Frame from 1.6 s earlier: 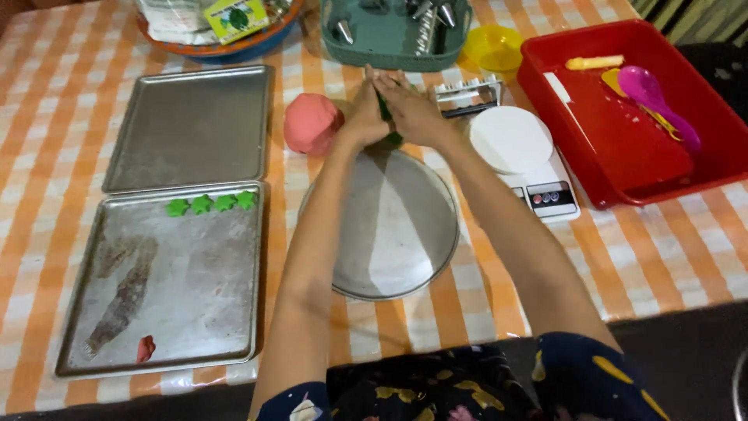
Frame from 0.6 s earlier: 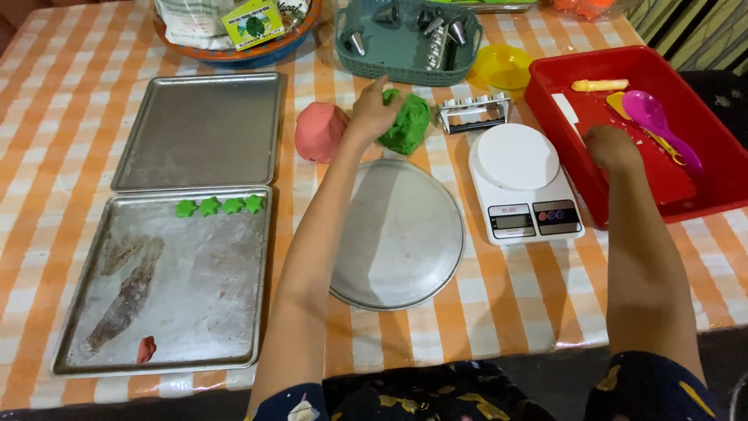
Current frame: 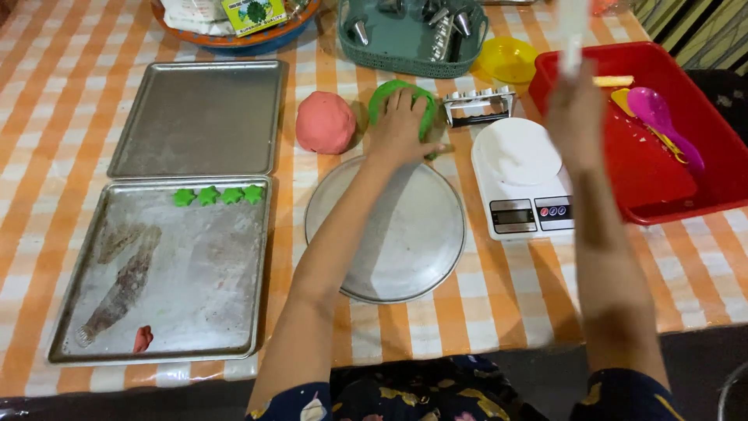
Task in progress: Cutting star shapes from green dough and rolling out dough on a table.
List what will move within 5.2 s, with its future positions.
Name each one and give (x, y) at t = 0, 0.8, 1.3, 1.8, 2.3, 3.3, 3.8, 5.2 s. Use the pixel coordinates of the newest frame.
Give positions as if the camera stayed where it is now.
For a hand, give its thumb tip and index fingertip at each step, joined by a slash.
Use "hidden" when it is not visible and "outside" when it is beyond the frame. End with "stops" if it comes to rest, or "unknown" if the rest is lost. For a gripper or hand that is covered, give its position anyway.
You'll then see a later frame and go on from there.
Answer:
white spatula: (572, 61) (453, 124) (435, 118) (415, 137) (507, 79) (664, 120) (632, 143) (614, 152)
small green dough portion: hidden hidden hidden (386, 117) (414, 75) (523, 149) (523, 149) (516, 144)
left hand: (443, 146)/(425, 106) (409, 122)/(399, 109) (387, 126)/(389, 121) (390, 128)/(382, 120) (422, 77)/(414, 53) (499, 174)/(506, 175) (509, 215)/(541, 211) (395, 78)/(415, 51)
right hand: (567, 76)/(561, 72) (456, 131)/(454, 117) (433, 124)/(445, 134) (419, 150)/(427, 153) (493, 106)/(481, 96) (655, 141)/(657, 137) (625, 157)/(619, 152) (491, 140)/(530, 122)

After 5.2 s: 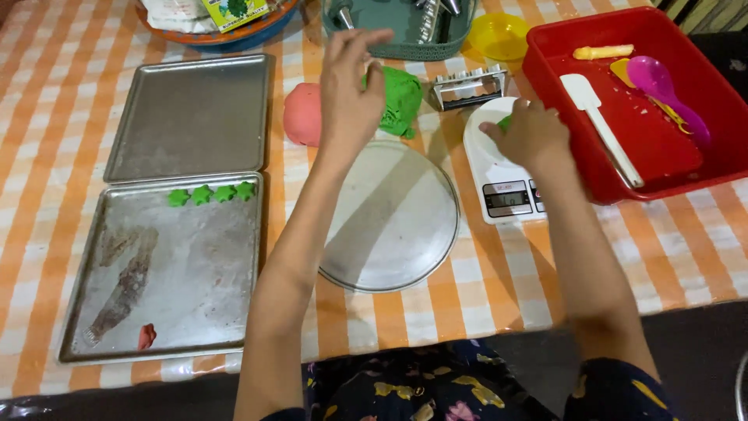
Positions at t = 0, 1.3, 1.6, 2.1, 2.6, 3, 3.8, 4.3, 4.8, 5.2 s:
small green dough portion: (508, 125) (372, 177) (390, 179) (431, 153) (348, 154) (338, 126) (369, 141) (377, 113) (352, 111) (371, 112)
left hand: (372, 65)/(390, 34) (340, 99)/(368, 157) (373, 105)/(391, 73) (470, 175)/(467, 123) (311, 90)/(344, 146) (307, 69)/(321, 97) (395, 121)/(397, 77) (422, 126)/(385, 46) (340, 90)/(340, 53) (413, 125)/(372, 55)
right hand: (481, 123)/(522, 101) (386, 194)/(380, 186) (412, 167)/(391, 188) (466, 72)/(440, 101) (419, 122)/(397, 113) (409, 125)/(408, 114) (430, 104)/(410, 78) (382, 141)/(373, 92) (384, 124)/(377, 81) (373, 144)/(384, 76)

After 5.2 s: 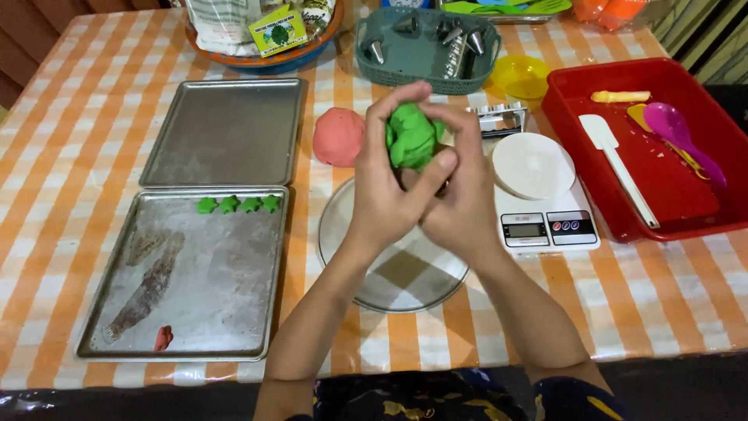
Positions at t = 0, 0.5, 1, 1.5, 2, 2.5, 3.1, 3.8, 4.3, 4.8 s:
small green dough portion: (411, 139) (390, 138) (385, 175) (428, 208) (430, 207) (428, 193) (423, 196) (429, 197) (414, 215) (452, 204)
left hand: (449, 153)/(416, 91) (376, 125)/(390, 100) (313, 108)/(357, 151) (412, 132)/(443, 135) (402, 132)/(432, 133) (417, 130)/(415, 180) (397, 120)/(416, 139) (386, 142)/(419, 190) (353, 111)/(410, 98) (445, 214)/(445, 208)
right hand: (408, 168)/(425, 109) (391, 182)/(404, 115) (404, 180)/(386, 160) (485, 151)/(436, 212) (476, 140)/(433, 191) (501, 131)/(441, 150) (471, 110)/(433, 163) (498, 151)/(446, 181) (470, 197)/(398, 199) (515, 124)/(459, 182)

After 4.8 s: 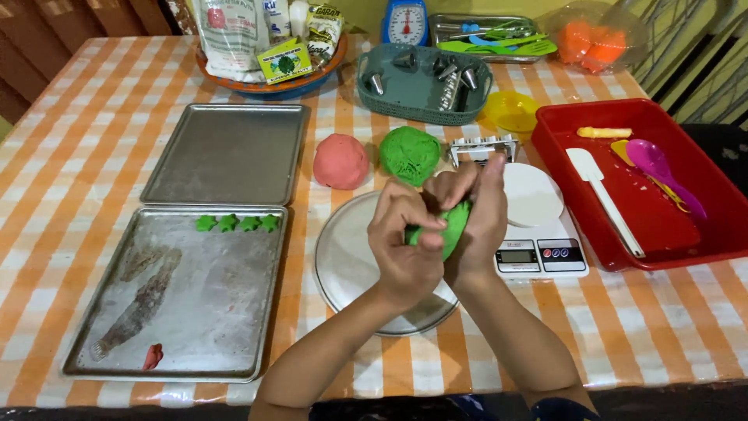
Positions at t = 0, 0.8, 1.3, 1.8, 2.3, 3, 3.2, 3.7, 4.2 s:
small green dough portion: (446, 228) (400, 225) (425, 219) (438, 235) (403, 254) (426, 205) (421, 215) (445, 225) (435, 219)
left hand: (439, 237)/(440, 232) (350, 171)/(399, 163) (445, 179)/(419, 199) (415, 176)/(423, 217) (340, 179)/(385, 164) (435, 169)/(447, 150) (411, 175)/(438, 144) (487, 214)/(483, 184) (424, 178)/(436, 151)
right hand: (505, 156)/(453, 207) (448, 174)/(381, 205) (478, 177)/(422, 155) (521, 236)/(452, 245) (429, 237)/(397, 249) (496, 139)/(462, 139) (488, 144)/(458, 135) (475, 156)/(453, 114) (434, 171)/(431, 114)

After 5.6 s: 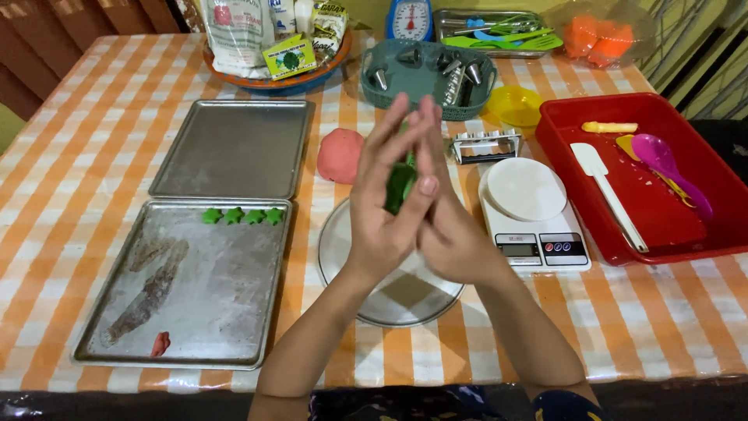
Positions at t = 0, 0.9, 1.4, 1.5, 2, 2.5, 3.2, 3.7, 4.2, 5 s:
small green dough portion: (402, 189) (438, 177) (427, 193) (427, 198) (412, 218) (439, 202) (417, 224) (413, 232) (419, 193) (440, 225)
left hand: (425, 175)/(422, 113) (405, 153)/(422, 149) (379, 148)/(412, 171) (380, 144)/(418, 166) (360, 159)/(390, 96) (471, 205)/(438, 175) (370, 175)/(434, 120) (370, 166)/(423, 119) (411, 161)/(422, 160) (482, 271)/(452, 200)
right hand: (403, 194)/(415, 110) (415, 188)/(432, 152) (500, 147)/(432, 173) (509, 147)/(432, 180) (428, 156)/(388, 160) (470, 195)/(442, 187) (473, 180)/(429, 214) (429, 170)/(406, 203) (505, 154)/(440, 160) (469, 152)/(445, 152)

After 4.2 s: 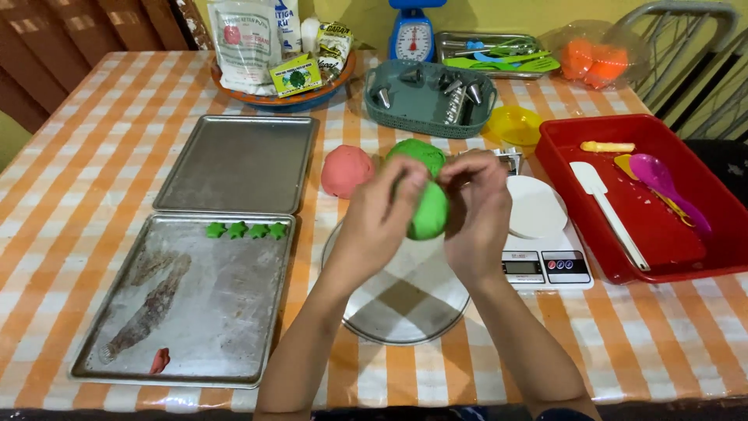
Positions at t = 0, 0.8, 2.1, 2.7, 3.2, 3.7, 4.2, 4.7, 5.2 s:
small green dough portion: (427, 209) (448, 241) (408, 248) (398, 246) (391, 245) (422, 254) (411, 248) (400, 242) (390, 278)
left hand: (419, 178)/(430, 177) (490, 288)/(459, 217) (395, 323)/(360, 265) (395, 322)/(361, 264) (397, 320)/(359, 258) (397, 326)/(360, 265) stops
right hand: (512, 174)/(448, 177) (478, 171)/(453, 170) (392, 220)/(382, 198) (394, 284)/(384, 249) (339, 213)/(344, 180) (405, 255)/(406, 219) (339, 258)/(338, 216) (365, 224)/(368, 195) (365, 281)/(360, 236)

